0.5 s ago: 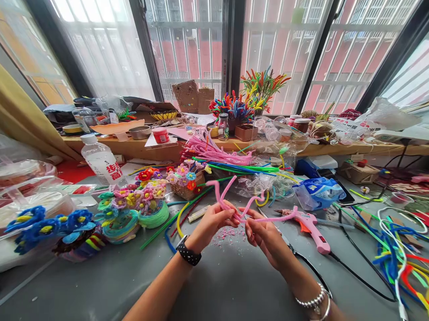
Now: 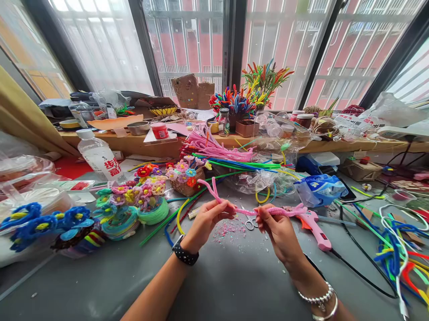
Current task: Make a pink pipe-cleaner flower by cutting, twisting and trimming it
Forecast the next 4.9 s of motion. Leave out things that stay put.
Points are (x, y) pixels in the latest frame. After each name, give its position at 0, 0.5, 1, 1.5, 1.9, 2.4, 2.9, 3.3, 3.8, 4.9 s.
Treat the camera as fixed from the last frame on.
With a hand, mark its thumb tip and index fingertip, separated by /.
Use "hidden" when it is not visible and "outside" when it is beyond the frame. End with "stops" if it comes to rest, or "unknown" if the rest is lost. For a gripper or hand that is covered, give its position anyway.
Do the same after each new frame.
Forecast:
pink pipe cleaner: (253, 212) (252, 210) (270, 201) (264, 206) (243, 223) (253, 217) (256, 221) (254, 223) (239, 218) (232, 218)
pink pipe cleaner: (225, 202) (224, 201) (216, 182) (210, 183) stops
left hand: (229, 203)/(234, 210) (223, 201)/(224, 205) (206, 196)/(209, 193) (192, 202)/(196, 195) (225, 201)/(229, 207) (222, 200)/(226, 204) (221, 201)/(220, 202) (223, 218)/(225, 220) (225, 215)/(225, 217) (222, 210)/(221, 218)
right hand: (260, 208)/(258, 215) (265, 206)/(257, 207) (280, 199)/(273, 200) (271, 202)/(264, 204) (253, 218)/(247, 223) (270, 203)/(263, 206) (268, 202)/(261, 204) (259, 211)/(250, 208) (256, 221)/(240, 214) (242, 229)/(247, 246)

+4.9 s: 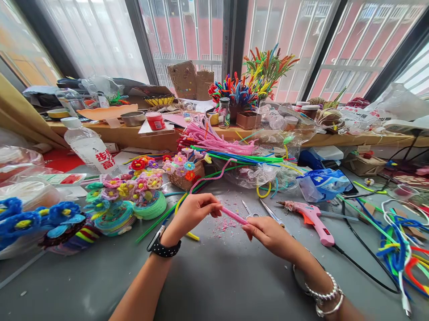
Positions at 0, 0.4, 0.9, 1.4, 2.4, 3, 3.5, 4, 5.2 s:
pink pipe cleaner: (234, 216) (234, 212) (235, 207) (233, 205) (240, 200) (239, 196) stops
pink pipe cleaner: (211, 177) (211, 177) (211, 177) (211, 177) (209, 181) (211, 178) (255, 204) (260, 210) (238, 213)
left hand: (222, 206)/(221, 213) (216, 202)/(214, 208) (212, 193)/(211, 199) (211, 196)/(212, 199) (190, 201)/(188, 209) (191, 197)/(190, 204) (225, 210)/(222, 216) (232, 209)/(239, 216) (232, 205)/(233, 194)
right hand: (243, 226)/(248, 242) (245, 225)/(245, 206) (245, 222)/(247, 200) (256, 208)/(251, 206) (260, 208)/(259, 196) (259, 207)/(256, 203) (256, 211)/(256, 189) (270, 199)/(257, 201) (248, 218)/(239, 223)

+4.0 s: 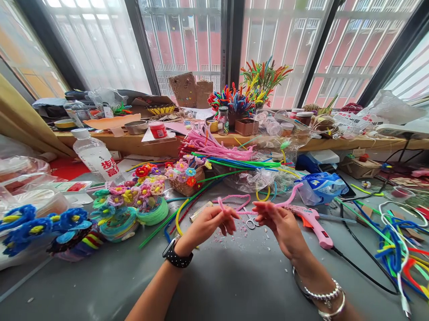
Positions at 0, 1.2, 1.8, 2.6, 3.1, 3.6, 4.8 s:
pink pipe cleaner: (258, 212) (240, 216) (239, 216) (226, 214) (230, 212) (215, 211) (217, 211)
left hand: (232, 212)/(240, 220) (233, 209)/(233, 199) (221, 200)/(223, 204) (219, 197)/(220, 199) (237, 210)/(240, 215) (213, 194)/(216, 195) (213, 194)/(218, 196)
right hand: (269, 203)/(257, 204) (248, 221)/(240, 227) (252, 212)/(252, 221) (236, 225)/(241, 245) (237, 222)/(236, 242) (307, 230)/(311, 234) (293, 222)/(295, 220)

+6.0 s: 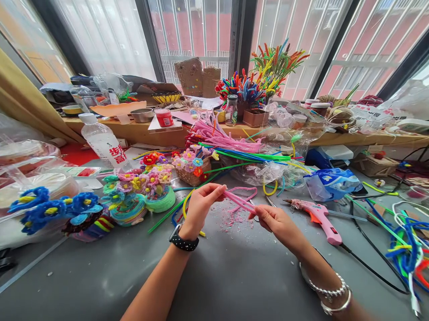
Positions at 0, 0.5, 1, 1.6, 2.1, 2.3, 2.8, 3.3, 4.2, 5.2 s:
pink pipe cleaner: (239, 201) (241, 198) (244, 198) (239, 198) (242, 191) (242, 191) (242, 190) (241, 192) (230, 199) (228, 196)
left hand: (226, 187)/(226, 191) (225, 188)/(225, 190) (226, 188)/(226, 190) (219, 185)/(219, 187) (218, 184)/(219, 187) (218, 183)/(218, 187) (218, 186)/(218, 185) (215, 183)/(213, 179) (212, 181)/(211, 177) (229, 199)/(229, 204)
right hand: (255, 207)/(250, 222) (261, 203)/(257, 207) (264, 201)/(261, 203) (260, 204)/(256, 207) (271, 198)/(268, 193) (271, 198)/(272, 198) (271, 198)/(274, 199) (268, 201)/(266, 195) (250, 217)/(244, 215) (259, 202)/(253, 202)

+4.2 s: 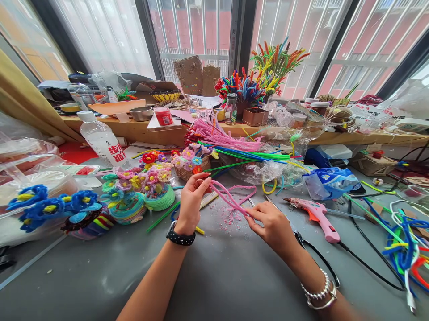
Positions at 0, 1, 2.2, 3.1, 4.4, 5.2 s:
pink pipe cleaner: (247, 192) (247, 192) (240, 193) (241, 195) (241, 195) (266, 206)
pink pipe cleaner: (229, 198) (227, 195) (207, 178) (203, 179) (207, 180) (236, 210)
left hand: (211, 180)/(210, 175) (228, 198)/(228, 202) (221, 185)/(219, 190) (220, 184)/(222, 178) (221, 186)/(217, 190) (247, 230)/(240, 231)
right hand: (248, 216)/(243, 213) (258, 200)/(252, 201) (253, 199)/(248, 200) (254, 204)/(249, 200) (259, 199)/(257, 201) (291, 189)/(291, 184)

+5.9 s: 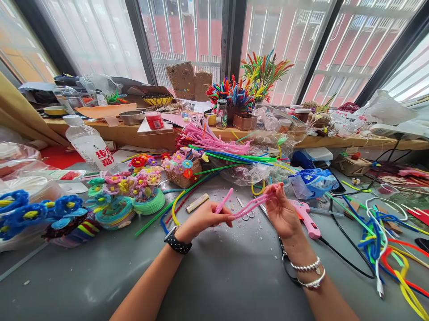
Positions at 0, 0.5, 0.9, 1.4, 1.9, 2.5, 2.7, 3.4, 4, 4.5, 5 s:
pink pipe cleaner: (251, 205) (230, 179) (228, 179) (218, 168) (213, 165) (220, 168) (227, 168) (241, 180) (242, 185) (243, 182) (246, 181)
pink pipe cleaner: (223, 202) (203, 187) (201, 185) (192, 180) (190, 181) (194, 183) (198, 186) (218, 199) (214, 199) (207, 198) (212, 208)
large black-handled scissors: (284, 252) (284, 252) (282, 235) (280, 248) (240, 206) (240, 210) (249, 202) (265, 188) (264, 191) (267, 189) (272, 186)
left hand: (236, 218)/(234, 227) (213, 193)/(213, 195) (211, 192)/(209, 195) (205, 186)/(204, 187) (201, 184)/(202, 187) (204, 185)/(205, 187) (207, 188)/(208, 187) (212, 198)/(220, 195) (215, 197)/(222, 197) (214, 197)/(219, 196) (212, 200)/(222, 199)
right hand: (278, 188)/(279, 185) (290, 239)/(295, 237) (297, 263)/(300, 260) (302, 291)/(292, 280) (250, 239)/(240, 225) (269, 238)/(240, 240) (278, 232)/(249, 237) (298, 224)/(266, 229) (286, 212)/(270, 222) (300, 215)/(275, 226) (310, 217)/(281, 225)

